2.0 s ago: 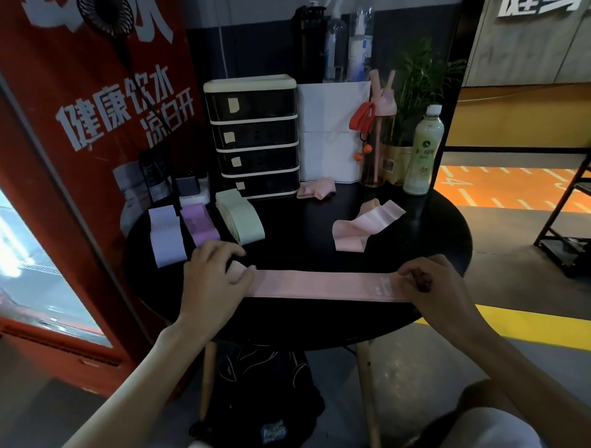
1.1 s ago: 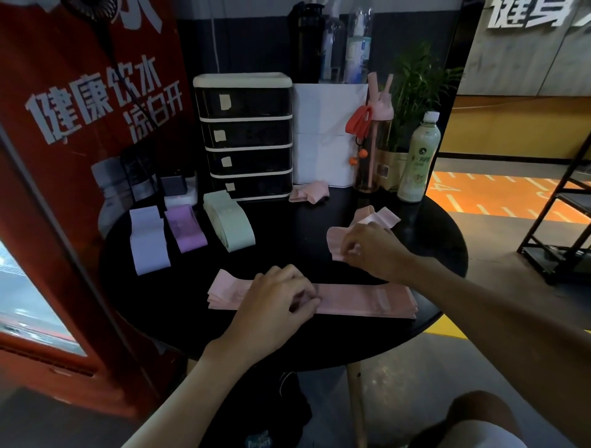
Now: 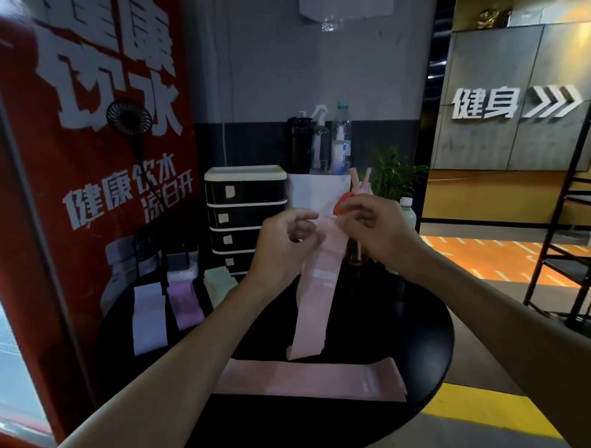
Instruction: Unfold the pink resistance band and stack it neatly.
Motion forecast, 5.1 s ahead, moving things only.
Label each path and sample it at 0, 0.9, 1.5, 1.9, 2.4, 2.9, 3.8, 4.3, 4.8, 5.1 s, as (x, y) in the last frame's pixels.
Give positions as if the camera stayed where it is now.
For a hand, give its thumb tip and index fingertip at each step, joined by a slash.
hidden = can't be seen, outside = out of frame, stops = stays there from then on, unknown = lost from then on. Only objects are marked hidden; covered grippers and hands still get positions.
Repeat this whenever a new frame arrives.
pink resistance band: (317, 291) (313, 284) (312, 282) (324, 271) (304, 276) (312, 296) (308, 374) (304, 377) (307, 379) (312, 379)
left hand: (322, 234)/(317, 215) (302, 203)/(306, 209) (310, 207)/(311, 203) (321, 268)/(324, 264) (290, 280)/(300, 275) (261, 318)/(264, 313) (228, 339)/(219, 341) (224, 350)/(219, 353) (291, 366)/(287, 367) (307, 374)/(298, 376)
right hand: (337, 221)/(333, 210) (329, 214)/(327, 213) (323, 206)/(320, 204) (346, 193)/(353, 183) (378, 221)/(364, 209) (400, 251)/(389, 239) (392, 359)/(384, 360) (389, 377)/(383, 375) (385, 385)/(378, 380) (368, 359)/(364, 352)

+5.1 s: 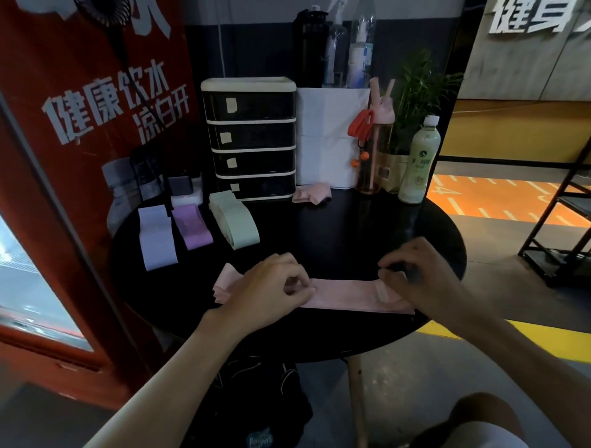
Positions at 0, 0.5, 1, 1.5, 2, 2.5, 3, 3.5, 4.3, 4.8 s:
pink resistance band: (312, 193) (305, 188) (305, 192) (308, 199) (315, 210) (307, 204) (299, 207) (318, 206) (341, 183) (341, 174)
left hand: (318, 289)/(309, 291) (322, 278)/(310, 268) (319, 280)/(313, 261) (321, 277)/(313, 263) (319, 274)/(312, 265) (317, 271)/(311, 264) (315, 270)/(311, 263) (314, 266)/(310, 263) (344, 126)/(355, 117) (340, 127)/(342, 125)
right hand: (380, 276)/(377, 270) (310, 208)/(309, 199) (314, 202)/(311, 196) (328, 213)/(325, 213) (330, 236)/(333, 228) (311, 220)/(299, 205) (315, 224)/(312, 225) (330, 181)/(323, 184) (359, 110)/(359, 61) (358, 91)/(358, 55)

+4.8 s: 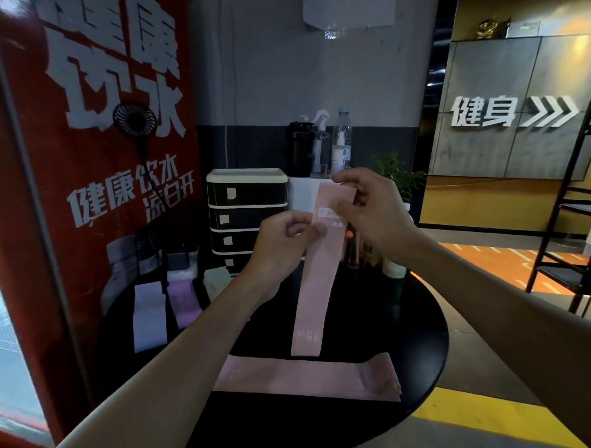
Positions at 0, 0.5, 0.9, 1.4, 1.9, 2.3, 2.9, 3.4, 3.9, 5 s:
pink resistance band: (320, 268) (333, 264) (336, 282) (308, 347) (305, 372) (303, 376) (304, 376) hidden hidden hidden
stack of pink resistance bands: (305, 380) (305, 380) (305, 380) (305, 380) (305, 380) (305, 380) (303, 378) (304, 380) (303, 360) (310, 370)
left hand: (320, 226)/(322, 223) (325, 294)/(327, 292) (283, 321)/(285, 312) (230, 327)/(225, 315) (224, 342)/(221, 332) (218, 360)/(227, 347) (231, 362)/(235, 353) (231, 362)/(238, 357) (232, 359)/(238, 349) (229, 350)/(227, 332)
right hand: (333, 200)/(332, 175) (352, 194)/(355, 170) (390, 226)/(400, 209) (388, 331)/(386, 331) (378, 357)/(373, 361) (378, 373)/(378, 385) (374, 375)/(367, 365) (378, 380)/(366, 377) (380, 364)/(370, 346) (376, 361)/(376, 365)

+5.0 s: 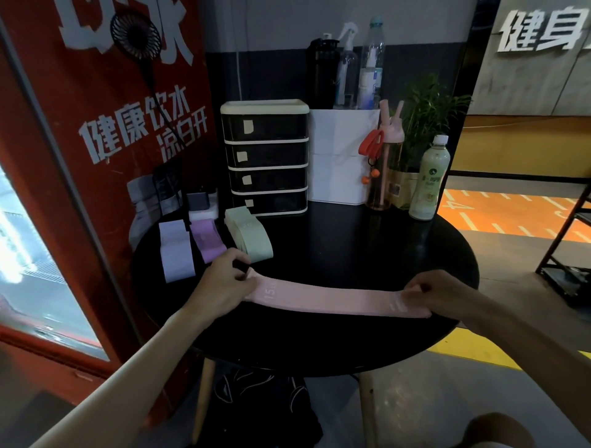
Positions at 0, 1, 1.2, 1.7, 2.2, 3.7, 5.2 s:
stack of pink resistance bands: (336, 301) (359, 234) (357, 228) (352, 217) (327, 168) (336, 286) (337, 291)
left hand: (255, 282)/(252, 265) (346, 169)/(319, 138) (347, 155)/(315, 121) (334, 189)/(332, 186) (321, 157)/(324, 165) (327, 275)/(323, 263) (339, 277)/(345, 258)
right hand: (402, 296)/(402, 299) (354, 172)/(348, 171) (357, 152)/(346, 152) (346, 129)/(339, 136) (345, 101)/(339, 110) (337, 258)/(341, 259) (334, 286)/(360, 264)

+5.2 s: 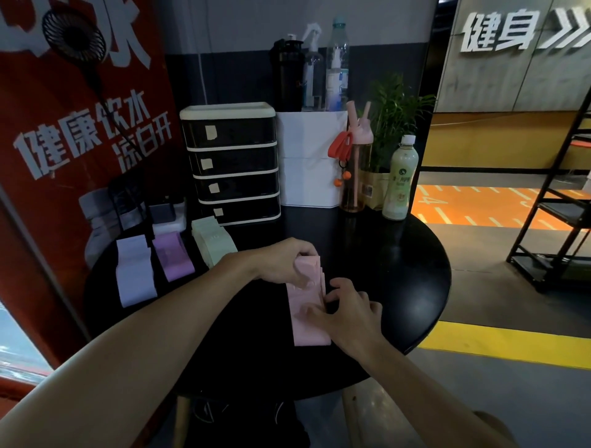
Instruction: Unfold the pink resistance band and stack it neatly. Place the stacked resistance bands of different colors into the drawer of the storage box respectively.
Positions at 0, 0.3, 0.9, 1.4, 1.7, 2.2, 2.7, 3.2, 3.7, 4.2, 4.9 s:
stack of pink resistance bands: (308, 303) (303, 298) (292, 303) (292, 304) (292, 306) (285, 282) (261, 240) (258, 245) (259, 249) (260, 251) (259, 246)
left hand: (312, 286)/(317, 267) (300, 277)/(300, 250) (274, 313)/(272, 287) (273, 320)/(272, 274) (268, 318)/(266, 299) (255, 266)/(258, 254) (257, 213)/(256, 202) (255, 226)/(256, 216) (254, 232)/(257, 227) (258, 238)/(261, 233) (249, 216)/(246, 217)
right hand: (305, 298)/(332, 272) (300, 301)/(316, 284) (306, 322)/(303, 289) (302, 320)/(301, 284) (309, 318)/(309, 284) (304, 291)/(307, 283) (265, 236)/(276, 231) (255, 262)/(253, 243) (258, 258)/(257, 244) (258, 257)/(260, 238) (263, 230)/(266, 215)

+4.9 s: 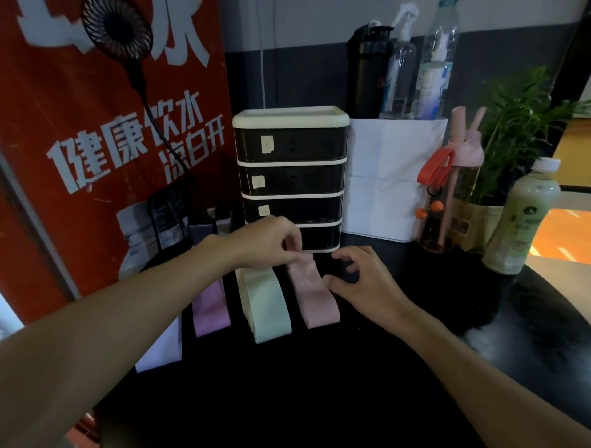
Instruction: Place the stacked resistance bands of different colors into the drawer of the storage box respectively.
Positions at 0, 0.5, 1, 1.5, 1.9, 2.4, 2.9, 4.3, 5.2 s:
black and white four-drawer storage box: (291, 179) (293, 185) (288, 176) (314, 138) (449, 195) (484, 253) (471, 240) (373, 217) (373, 217)
folded purple resistance bands: (211, 309) (211, 309) (211, 309) (211, 309) (211, 309) (211, 309) (211, 309) (215, 297) (225, 296)
left hand: (305, 256)/(301, 255) (273, 193)/(239, 157) (263, 170)/(238, 131) (269, 114)/(250, 58) (393, 174)/(377, 102) (441, 246)/(424, 177) (438, 243)/(402, 165) (163, 307)/(158, 316) (166, 308)/(167, 307)
right hand: (322, 280)/(327, 257) (319, 185)/(349, 157) (312, 174)/(333, 134) (355, 146)/(399, 78) (538, 223)/outside (557, 288)/outside (537, 285)/outside (193, 290)/(195, 266) (201, 286)/(206, 262)

